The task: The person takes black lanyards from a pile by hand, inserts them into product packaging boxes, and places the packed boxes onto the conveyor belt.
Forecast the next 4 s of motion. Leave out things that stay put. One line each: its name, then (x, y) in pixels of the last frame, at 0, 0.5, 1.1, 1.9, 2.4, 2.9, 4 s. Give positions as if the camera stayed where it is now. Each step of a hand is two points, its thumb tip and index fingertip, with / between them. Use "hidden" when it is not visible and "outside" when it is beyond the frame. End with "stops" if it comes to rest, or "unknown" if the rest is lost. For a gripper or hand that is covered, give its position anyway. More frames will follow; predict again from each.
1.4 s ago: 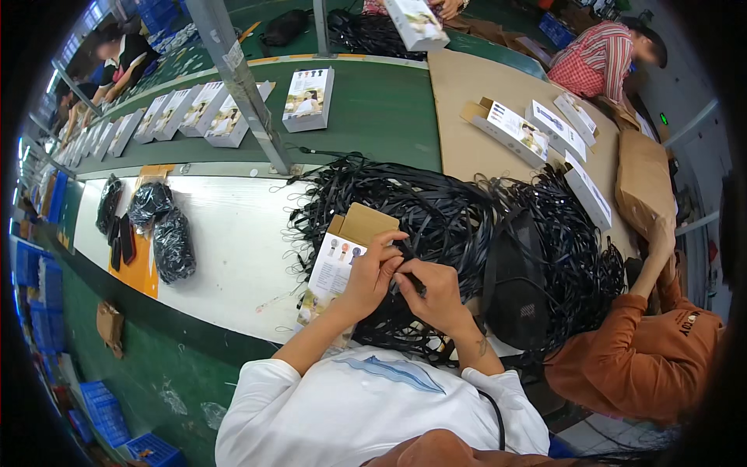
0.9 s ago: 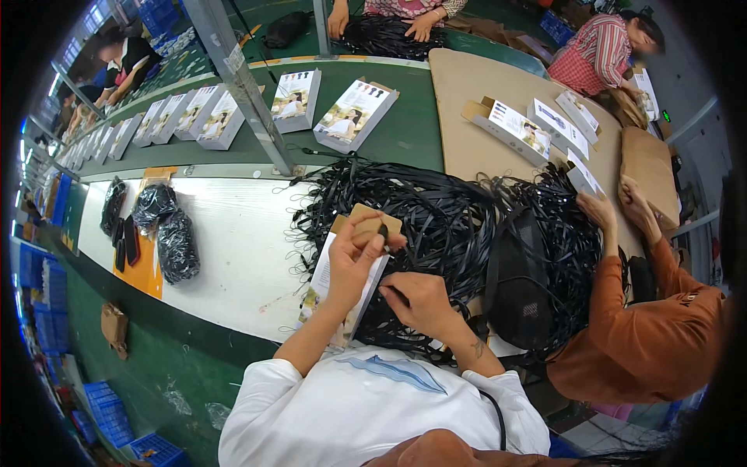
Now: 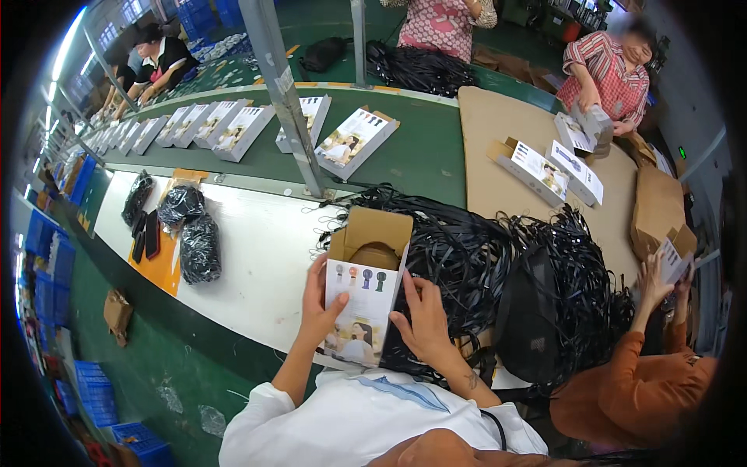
white product box: (364, 292) (426, 186) (415, 149) stops
white product box: (575, 173) (575, 173) (575, 173) (575, 173) (575, 173) (575, 173) (543, 164)
black lanyard: hidden hidden hidden (507, 274) (455, 281) (531, 222) (578, 188)
left hand: (350, 294)/(325, 256) (387, 269)/(372, 235) (390, 290)/(392, 269) (427, 263)/(436, 237) (440, 271)/(462, 237) (440, 268)/(434, 238) (421, 262)/(408, 231)
right hand: (390, 315)/(409, 275) (445, 223)/(442, 211) (447, 261)/(446, 247) (643, 290)/(625, 255) (451, 294)/(440, 297) (543, 205)/(535, 217) (570, 184)/(569, 186)

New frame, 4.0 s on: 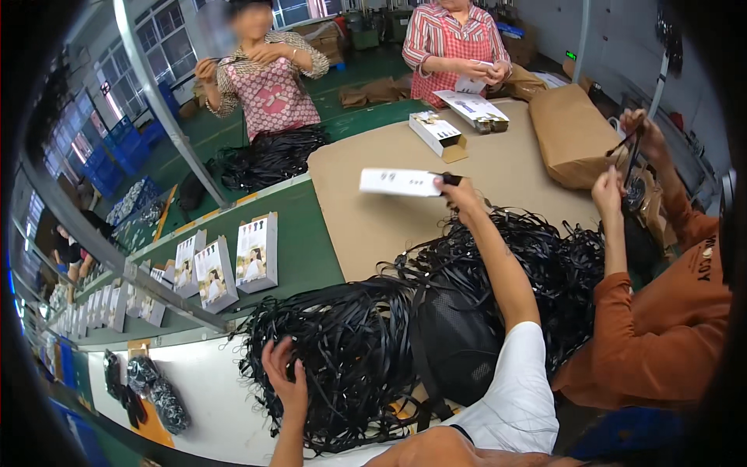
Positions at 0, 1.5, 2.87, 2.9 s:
white product box: (400, 182) (286, 357) (245, 242) (241, 246)
black lanyard: (451, 180) (307, 302) hidden hidden
left hand: (302, 361)/(272, 340) (269, 394)/(276, 374) (232, 277)/(221, 280) (236, 281)/(223, 281)
right hand: (437, 183)/(441, 184) (323, 315)/(318, 282) (359, 387)/(353, 378) (359, 386)/(354, 379)

